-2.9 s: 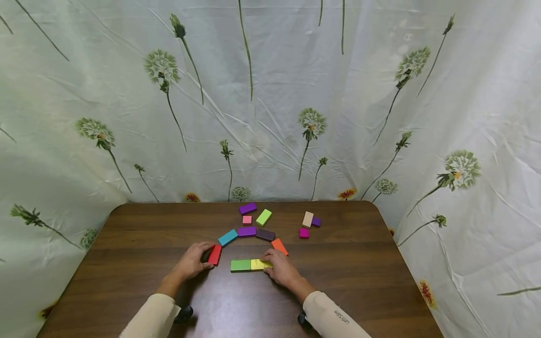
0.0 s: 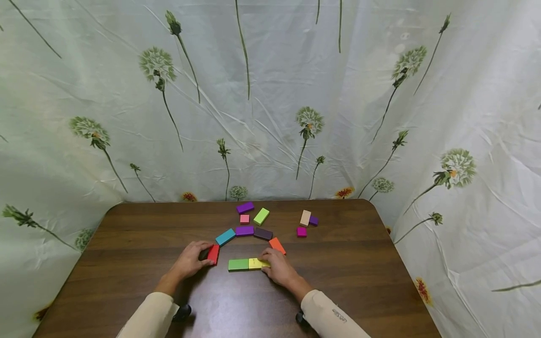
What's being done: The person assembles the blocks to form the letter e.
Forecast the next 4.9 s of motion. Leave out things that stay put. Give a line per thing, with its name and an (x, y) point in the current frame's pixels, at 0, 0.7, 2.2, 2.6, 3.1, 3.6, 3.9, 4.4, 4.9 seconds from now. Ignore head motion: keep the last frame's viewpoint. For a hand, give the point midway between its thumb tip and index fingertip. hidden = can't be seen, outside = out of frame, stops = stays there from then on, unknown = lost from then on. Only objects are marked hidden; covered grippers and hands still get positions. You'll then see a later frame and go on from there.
small magenta block: (302, 232) (302, 232) (302, 232) (290, 233) (258, 247) (235, 254) (226, 257) (222, 263) (222, 265)
right hand: (256, 266) (257, 266) (299, 233) (286, 236) (254, 249) (230, 258) (222, 260) (218, 266) (219, 268)

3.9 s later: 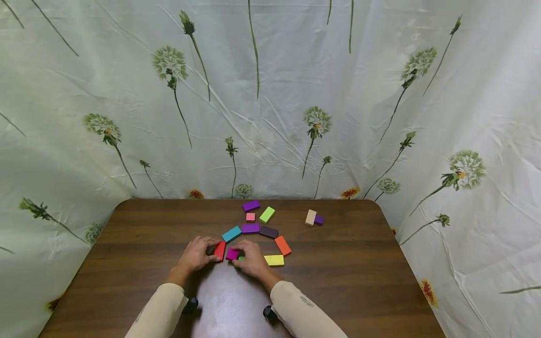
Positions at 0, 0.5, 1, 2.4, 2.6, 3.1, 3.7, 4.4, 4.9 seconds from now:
right hand: (228, 257) (224, 263) (225, 265) (258, 262) (263, 263) stops

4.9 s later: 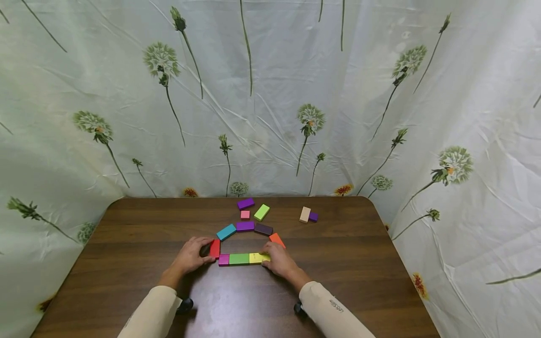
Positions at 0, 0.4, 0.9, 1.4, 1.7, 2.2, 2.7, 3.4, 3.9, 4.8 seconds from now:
lime green block: (261, 212) (261, 212) (261, 212) (261, 212) (264, 212) (263, 207) (224, 225) (208, 271) stops
left hand: (210, 251) (211, 251) (230, 227) (259, 215) (263, 214) (261, 208) (222, 225) (205, 271) (207, 278) (207, 276)

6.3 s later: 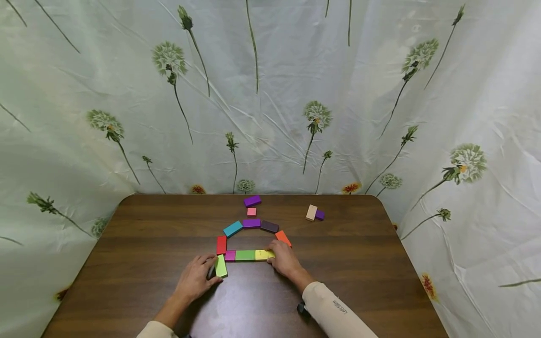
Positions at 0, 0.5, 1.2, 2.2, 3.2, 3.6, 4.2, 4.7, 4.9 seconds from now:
long purple block: (253, 201) (253, 201) (253, 201) (253, 201) (253, 201) (255, 200) (250, 193) (232, 222) (228, 247)
left hand: (216, 271) (216, 271) (216, 271) (217, 269) (240, 204) (252, 201) (248, 195) (232, 226) (228, 251)

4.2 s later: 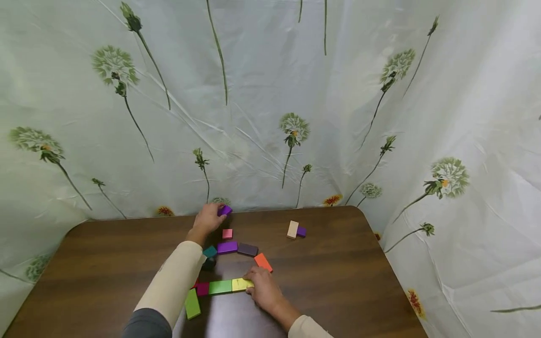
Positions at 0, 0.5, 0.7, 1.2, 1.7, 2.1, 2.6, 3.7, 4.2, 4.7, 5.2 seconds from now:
long purple block: (224, 211) (202, 251) (198, 282) (210, 326) (209, 336) (203, 337) (201, 334) stops
left hand: (222, 213) (202, 254) (198, 285) (208, 329) (205, 336) (201, 334) (198, 330) stops

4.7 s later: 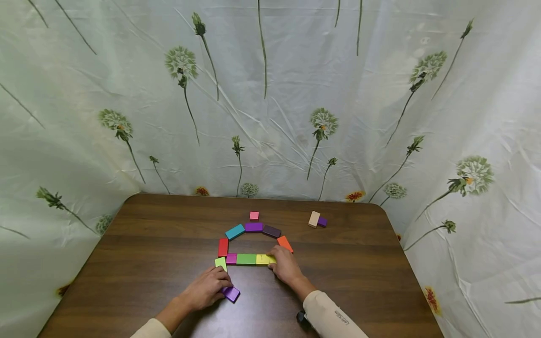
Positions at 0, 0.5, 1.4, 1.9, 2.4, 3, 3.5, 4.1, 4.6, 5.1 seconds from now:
beige wooden block: hidden hidden (314, 216) (312, 215) (304, 208) (269, 270) (252, 300) stops
right hand: (265, 263) (265, 263) (311, 216) (313, 216) (304, 209) (265, 273) (246, 306) (243, 304) (242, 304) (243, 300)

